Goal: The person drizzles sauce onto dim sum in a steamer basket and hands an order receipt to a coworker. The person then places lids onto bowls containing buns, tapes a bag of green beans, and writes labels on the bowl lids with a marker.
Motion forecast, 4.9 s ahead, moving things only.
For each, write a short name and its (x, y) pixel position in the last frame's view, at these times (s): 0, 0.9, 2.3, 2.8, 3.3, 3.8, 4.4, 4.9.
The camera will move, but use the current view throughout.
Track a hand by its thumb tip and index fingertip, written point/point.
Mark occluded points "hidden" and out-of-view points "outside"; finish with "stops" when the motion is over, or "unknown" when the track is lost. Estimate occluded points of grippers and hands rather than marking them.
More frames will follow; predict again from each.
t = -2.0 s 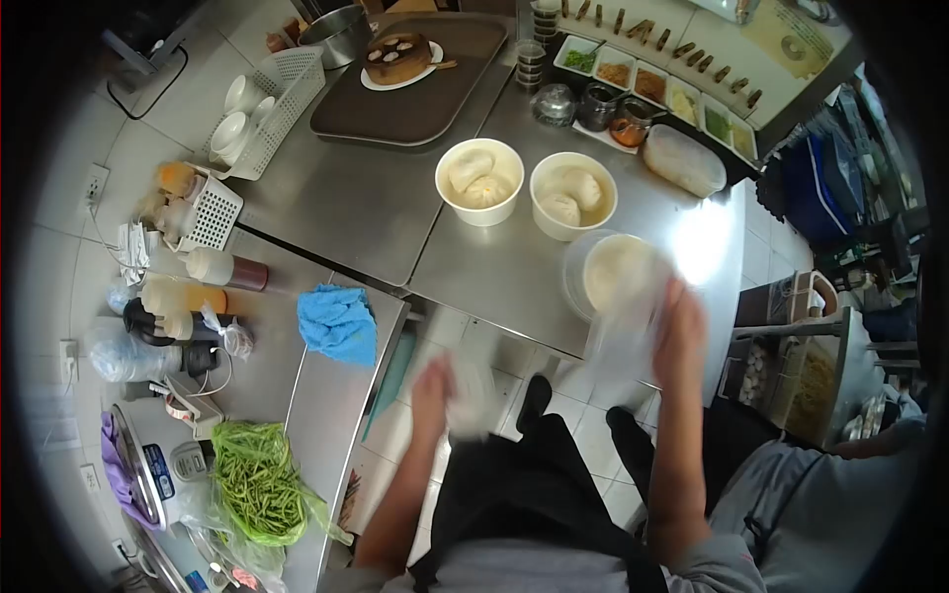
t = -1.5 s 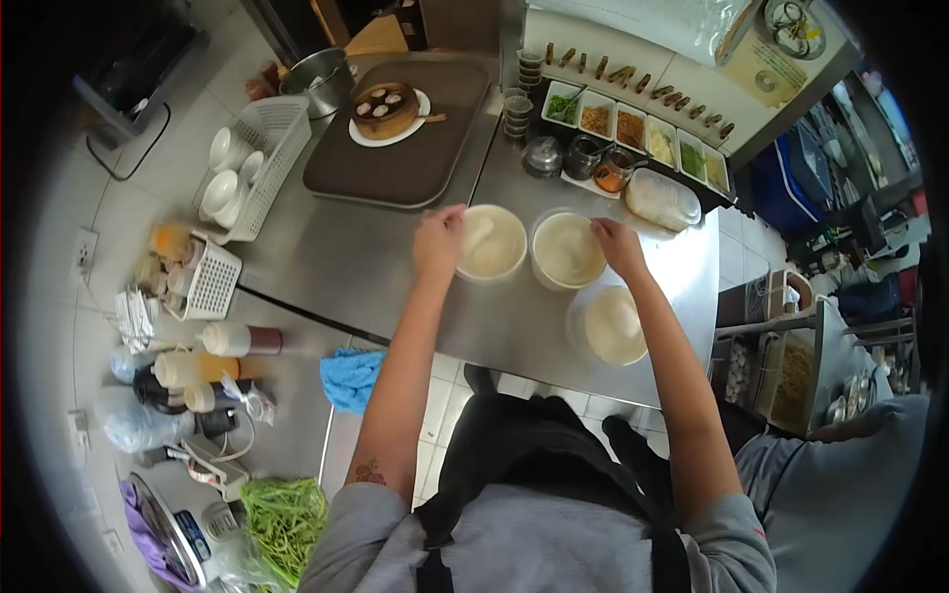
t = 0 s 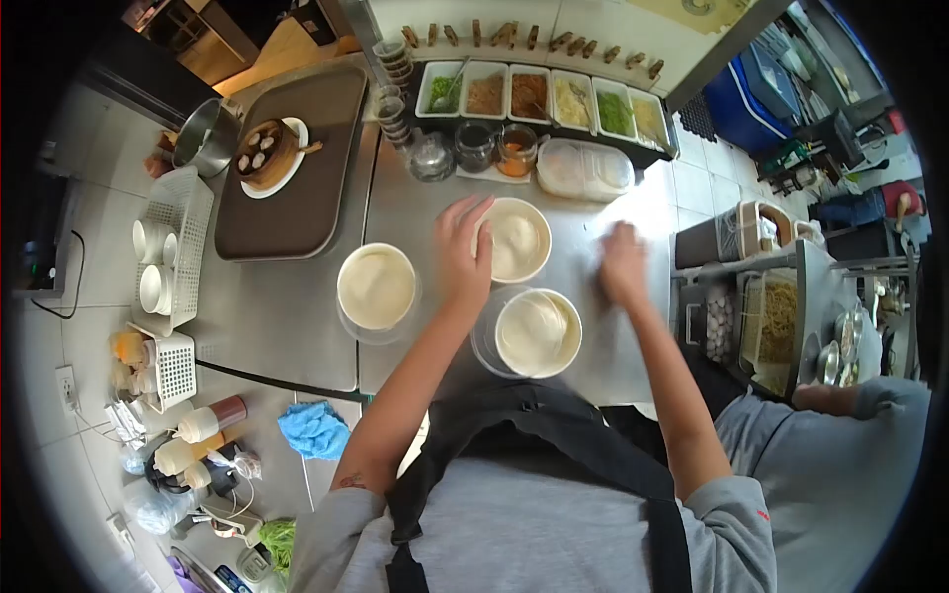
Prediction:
clear plastic lid: (380, 301) (380, 301) (380, 301) (375, 286) (381, 317) (380, 320) (363, 351) (363, 351)
clear plastic lid: (517, 332) (517, 332) (541, 340) (545, 322) stops
white paper bowl with buns: (377, 289) (377, 289) (377, 289) (377, 288) (384, 318) (386, 320) (381, 338) (381, 338)
left hand: (485, 221)/(489, 204) (456, 348)/(454, 329) (530, 319)/(530, 299) (344, 271)/(335, 257) (357, 285)/(359, 282) (345, 326)/(335, 311) (319, 482)/(309, 474) (256, 537)/(245, 541)
right hand: (600, 244)/(616, 227) (664, 241)/(669, 243) (559, 350)/(554, 314) (390, 285)/(380, 245) (390, 315)/(367, 281) (398, 326)/(376, 292) (270, 519)/(259, 514) outside

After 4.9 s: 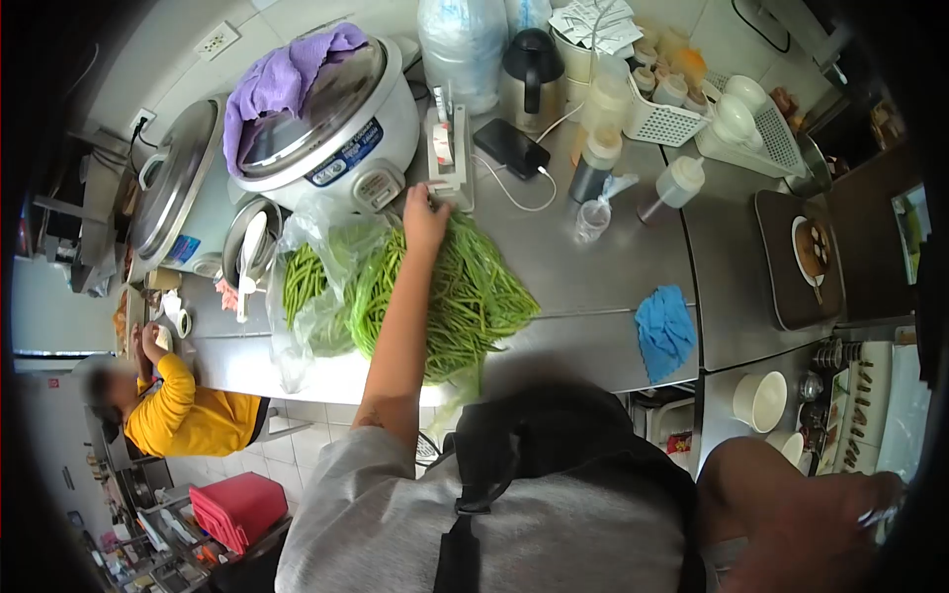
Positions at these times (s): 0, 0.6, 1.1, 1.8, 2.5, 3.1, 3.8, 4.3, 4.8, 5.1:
white paper bowl with buns: (759, 402) (759, 402) (759, 402) (759, 402) (759, 402) (750, 391) (749, 371) stops
strip of clear tape: hidden hidden (475, 237) (499, 273) (786, 399) (755, 390) hidden hidden hidden hidden
left hand: (451, 205)/(438, 184) (463, 213)/(450, 205) (458, 200)/(464, 208) (468, 220)/(455, 219) (774, 371)/(767, 352) (750, 369)/(730, 353) (704, 382)/(713, 356) (485, 228)/(491, 228) (469, 214)/(467, 215) (456, 204)/(468, 218)
right hand: outside/(757, 574) (476, 183)/(484, 183) (491, 264)/(493, 263) (535, 319)/(539, 316) (797, 425)/(792, 429) (772, 412)/(763, 406) (761, 410)/(771, 399) (516, 208)/(512, 199) (463, 186)/(466, 188) (475, 231)/(473, 235)

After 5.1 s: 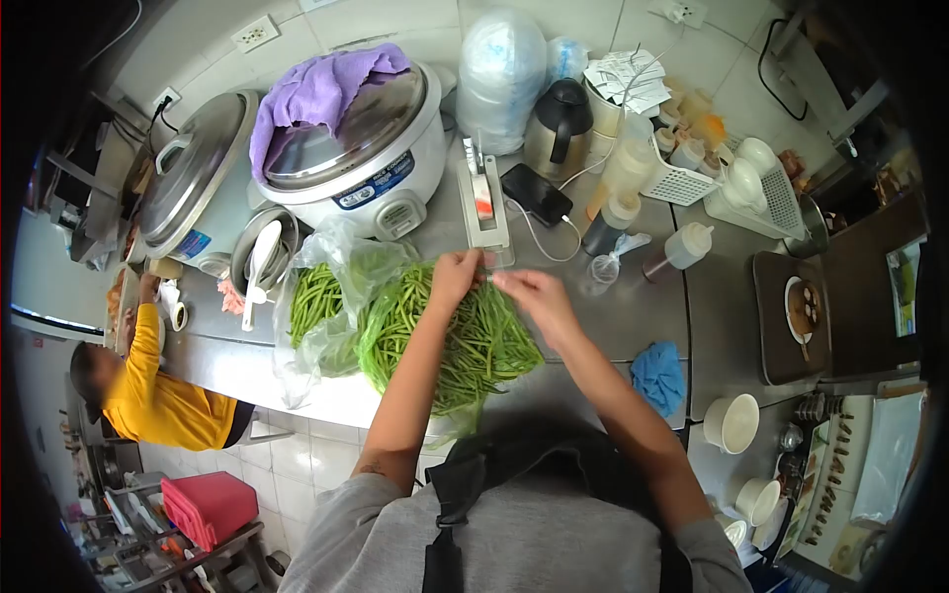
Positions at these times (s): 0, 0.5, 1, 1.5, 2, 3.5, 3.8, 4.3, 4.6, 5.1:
strip of clear tape: (488, 273) (503, 319) (657, 408) (742, 547) (717, 533) hidden hidden hidden hidden hidden
strip of clear tape: hidden hidden hidden hidden hidden hidden hidden (499, 304) (510, 326) (651, 393)
left hand: (477, 246)/(485, 260) (494, 256)/(481, 259) (637, 331)/(641, 322) (749, 523)/(749, 502) (728, 512)/(719, 489) (519, 302)/(528, 289) (488, 256)/(496, 257) (481, 233)/(490, 255) (497, 253)/(483, 258) (637, 303)/(637, 285)
right hand: (498, 279)/(494, 281) (528, 368)/(520, 364) (674, 458)/(672, 451) (739, 568)/(737, 569) (720, 548)/(715, 543) (534, 296)/(537, 271) (485, 220)/(485, 228) (520, 351)/(519, 347) (535, 384)/(533, 378) (668, 455)/(660, 447)

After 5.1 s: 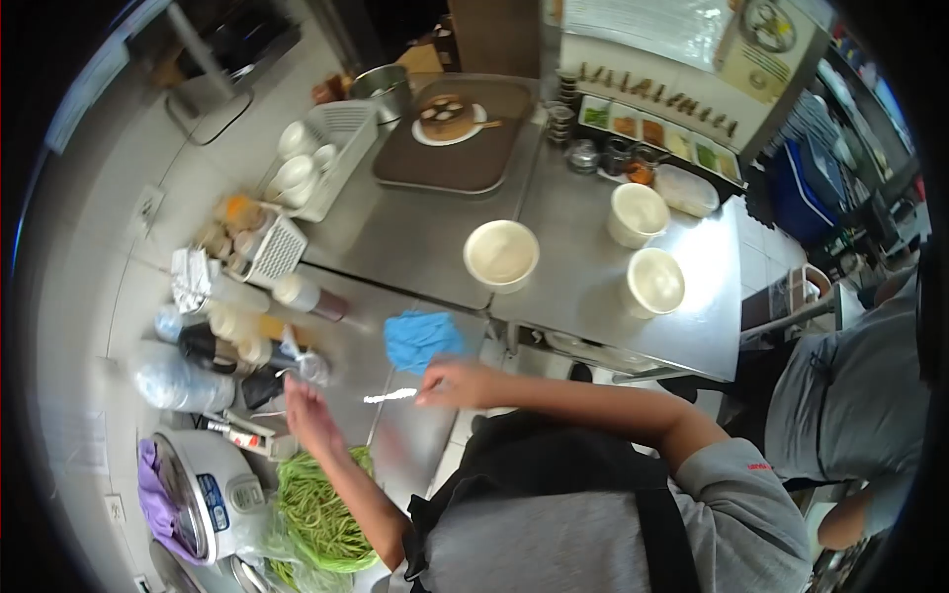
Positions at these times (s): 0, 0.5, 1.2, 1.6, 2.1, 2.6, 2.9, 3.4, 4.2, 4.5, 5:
white marker pen: (219, 427) (219, 427) (219, 427) (219, 427) (219, 427) (221, 425) (202, 425) (599, 302) (675, 193) (665, 200) (660, 212)
strip of clear tape: (368, 397) (644, 201) (631, 218) hidden hidden hidden hidden hidden hidden hidden hidden
left hand: (292, 388)/(289, 375) (605, 186)/(578, 179) (601, 216)/(584, 211) (611, 243)/(610, 220) (313, 362)/(301, 343) (217, 417)/(224, 428) (203, 416)/(216, 435) (590, 349)/(578, 331) (646, 241)/(632, 236) (632, 244)/(626, 233) (634, 240)/(625, 225)
right hand: (424, 404)/(427, 400) (682, 206)/(683, 211) (660, 215)/(658, 220) (649, 230)/(645, 217) (608, 164)/(597, 144) (410, 434)/(388, 430) (395, 422)/(364, 383) (587, 300)/(582, 320) (661, 180)/(654, 183) (643, 193)/(643, 189) (637, 210)/(637, 202)

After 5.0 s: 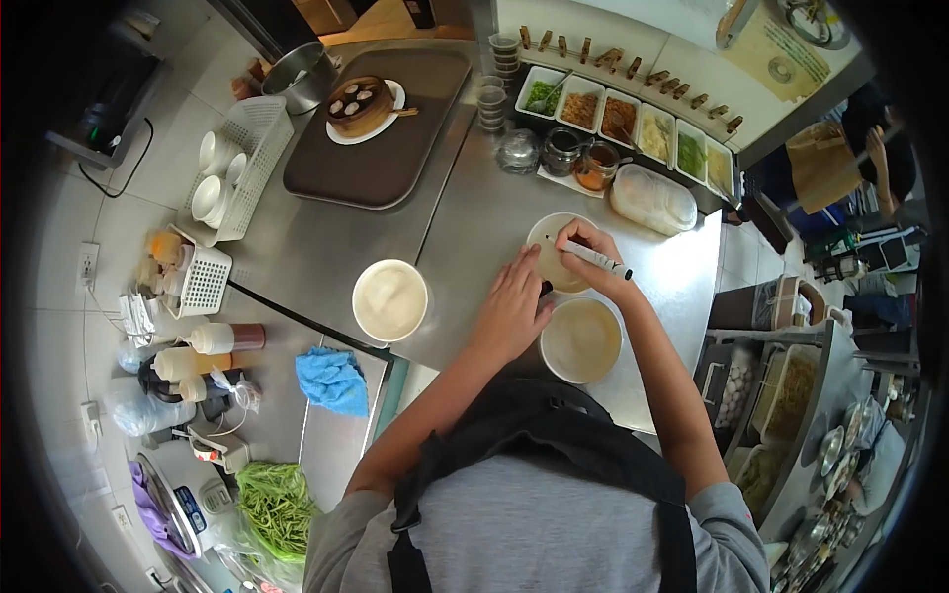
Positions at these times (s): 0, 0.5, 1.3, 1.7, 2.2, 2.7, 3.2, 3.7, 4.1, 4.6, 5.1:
white marker pen: (596, 258) (603, 244) (599, 220) (597, 222) (603, 225) (596, 228) (600, 229) (600, 233) (610, 228) stops
right hand: (561, 256)/(562, 246) (559, 234)/(569, 228) (575, 217)/(576, 233) (570, 209)/(568, 214) (558, 225)/(575, 234) (554, 228)/(569, 235) (555, 230)/(574, 240) (557, 231)/(572, 237) (564, 227)/(577, 234) stops

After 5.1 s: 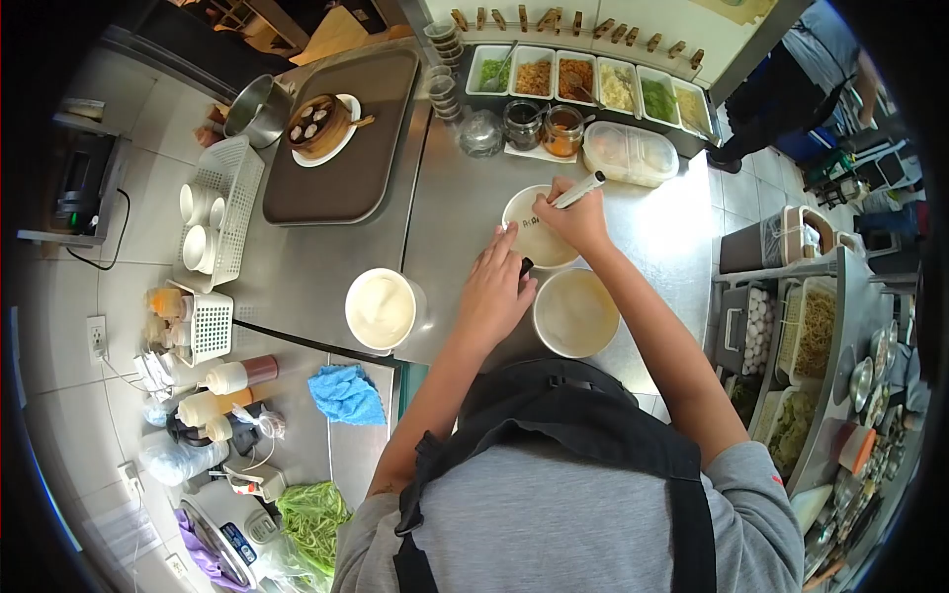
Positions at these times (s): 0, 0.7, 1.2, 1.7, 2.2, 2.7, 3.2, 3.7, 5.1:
white marker pen: (574, 193) (586, 186) (623, 295) (609, 285) (605, 286) (607, 287) (610, 283) (617, 282) (490, 241)
black marker cap: (526, 265) (526, 268) (508, 307) (506, 311) (506, 309) (506, 310) (505, 310) (505, 310) (335, 353)
left hand: (531, 279)/(517, 273) (531, 281)/(519, 267) (534, 312)/(516, 314) (537, 311)/(519, 312) (540, 311)/(518, 311) (541, 311)/(517, 312) (540, 310)/(517, 311) (541, 311)/(517, 312) (350, 336)/(346, 353)
right hand: (540, 201)/(555, 203) (548, 197)/(564, 205) (575, 286)/(598, 294) (565, 287)/(588, 298) (567, 288)/(582, 294) (570, 286)/(584, 294) (576, 281)/(589, 289) (580, 279)/(595, 289) (440, 250)/(464, 248)

